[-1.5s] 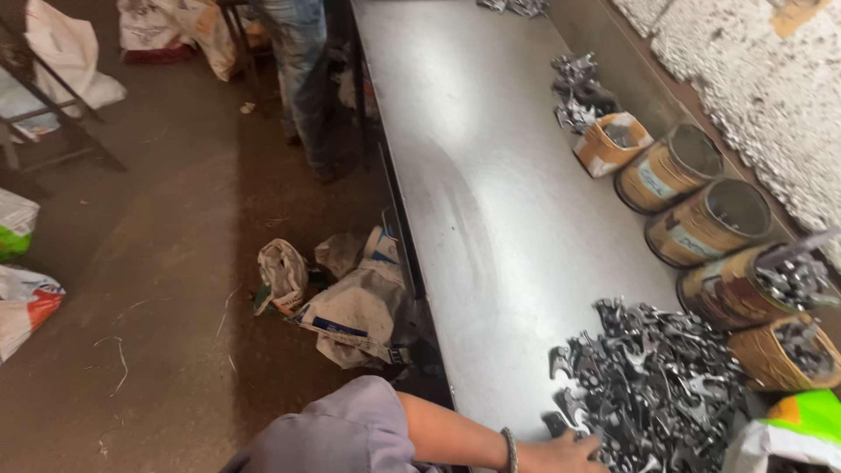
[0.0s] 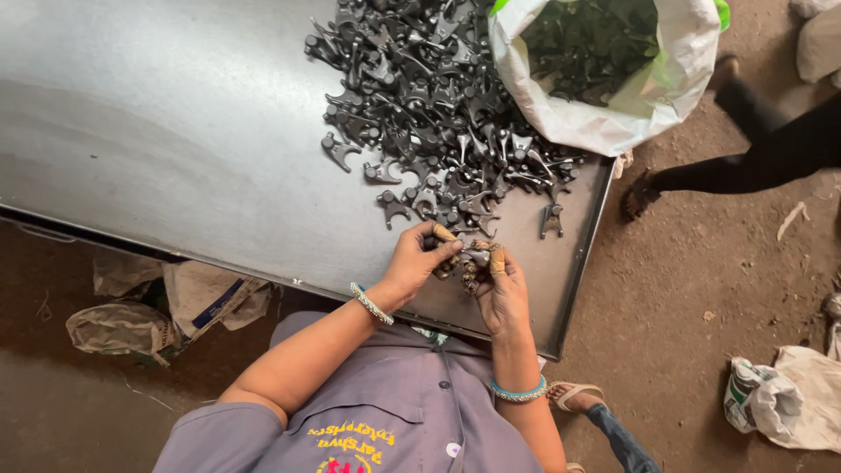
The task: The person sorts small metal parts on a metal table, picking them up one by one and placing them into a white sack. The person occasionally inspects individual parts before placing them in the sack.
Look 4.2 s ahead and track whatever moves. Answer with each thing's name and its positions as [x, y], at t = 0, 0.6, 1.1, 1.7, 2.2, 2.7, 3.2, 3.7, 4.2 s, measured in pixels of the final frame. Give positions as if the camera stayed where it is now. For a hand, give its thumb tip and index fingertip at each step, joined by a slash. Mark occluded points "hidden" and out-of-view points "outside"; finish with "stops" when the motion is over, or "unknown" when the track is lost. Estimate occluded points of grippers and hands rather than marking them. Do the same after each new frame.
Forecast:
dark metal shift fork: hidden hidden hidden hidden [477, 225] [482, 265] [498, 227] hidden hidden
left hand: [459, 242]/[453, 245] [463, 248]/[446, 253] [468, 261]/[449, 256] [438, 251]/[438, 206] [444, 251]/[444, 217] [443, 237]/[439, 217] [431, 219]/[431, 210] [435, 242]/[441, 241] [443, 249]/[443, 258]
right hand: [496, 249]/[484, 242] [497, 255]/[481, 254] [490, 261]/[479, 254] [480, 215]/[493, 181] [475, 247]/[499, 222] [494, 262]/[491, 249] [479, 236]/[491, 214] [463, 268]/[479, 233] [465, 271]/[472, 245]

